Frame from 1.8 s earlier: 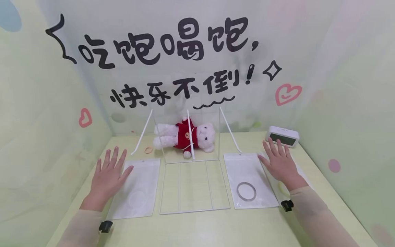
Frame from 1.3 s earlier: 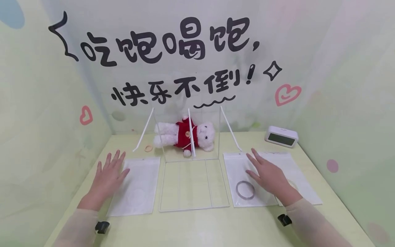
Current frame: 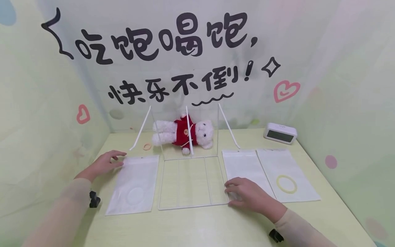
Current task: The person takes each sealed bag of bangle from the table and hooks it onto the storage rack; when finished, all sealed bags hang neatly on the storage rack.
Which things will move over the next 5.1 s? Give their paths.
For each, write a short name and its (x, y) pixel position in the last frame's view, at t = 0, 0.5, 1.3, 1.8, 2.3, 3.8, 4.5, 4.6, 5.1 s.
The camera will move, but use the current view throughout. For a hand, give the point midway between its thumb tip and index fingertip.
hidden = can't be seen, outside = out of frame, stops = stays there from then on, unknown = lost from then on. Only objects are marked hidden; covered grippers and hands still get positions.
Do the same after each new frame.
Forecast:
sealed bag with white bangle: (134, 185) (134, 185) (133, 185) (134, 185) (131, 184) (133, 178) (135, 169) (137, 168) (145, 151)
left hand: (124, 160) (125, 161) (125, 159) (118, 159) (109, 158) (97, 154) (101, 146) (104, 143) (113, 131)

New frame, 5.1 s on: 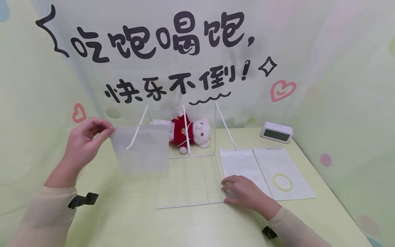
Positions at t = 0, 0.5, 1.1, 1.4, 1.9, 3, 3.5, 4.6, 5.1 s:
sealed bag with white bangle: (142, 150) (146, 144) (149, 138) stops
left hand: (110, 129) (116, 123) (118, 120) (113, 122) (130, 156) (160, 201) stops
right hand: (225, 197) (225, 197) (225, 197) (226, 197) (226, 197) (226, 196) (233, 182) (250, 152) (248, 150)

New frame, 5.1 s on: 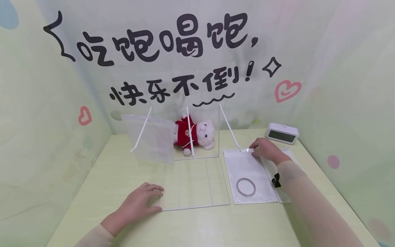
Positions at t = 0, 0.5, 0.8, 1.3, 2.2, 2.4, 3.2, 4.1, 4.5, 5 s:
sealed bag with brown bangle: (249, 176) (248, 175) (247, 176) (248, 175) (245, 176) (240, 174) (223, 185) (203, 173) (205, 163) (199, 153)
right hand: (252, 152) (254, 151) (254, 151) (258, 151) (259, 154) (255, 155) (234, 160) (213, 146) (213, 138) (210, 130)

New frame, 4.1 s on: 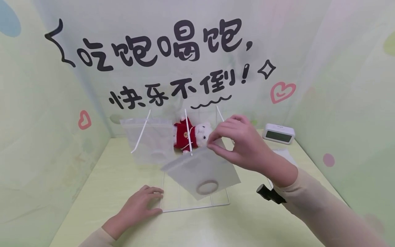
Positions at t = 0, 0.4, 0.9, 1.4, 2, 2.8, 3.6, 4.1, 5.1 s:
sealed bag with brown bangle: (201, 172) (203, 163) (197, 154) (190, 155) (195, 157) stops
sealed bag with yellow bangle: (284, 161) (284, 161) (284, 161) (284, 161) (284, 161) (284, 161) (284, 161) (290, 172) (295, 175)
right hand: (210, 147) (210, 139) (207, 131) (219, 127) (259, 134) (284, 147) (288, 153) (286, 151) (293, 149)

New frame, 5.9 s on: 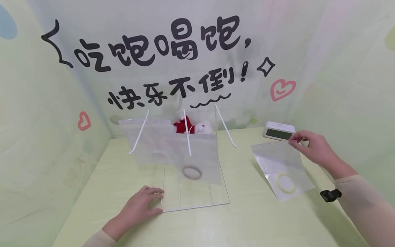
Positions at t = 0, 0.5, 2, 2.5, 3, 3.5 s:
sealed bag with yellow bangle: (282, 170) (277, 169) (254, 169) (250, 159) (241, 156) (230, 145)
right hand: (293, 143) (290, 143) (266, 145) (263, 137) (256, 133) (248, 122)

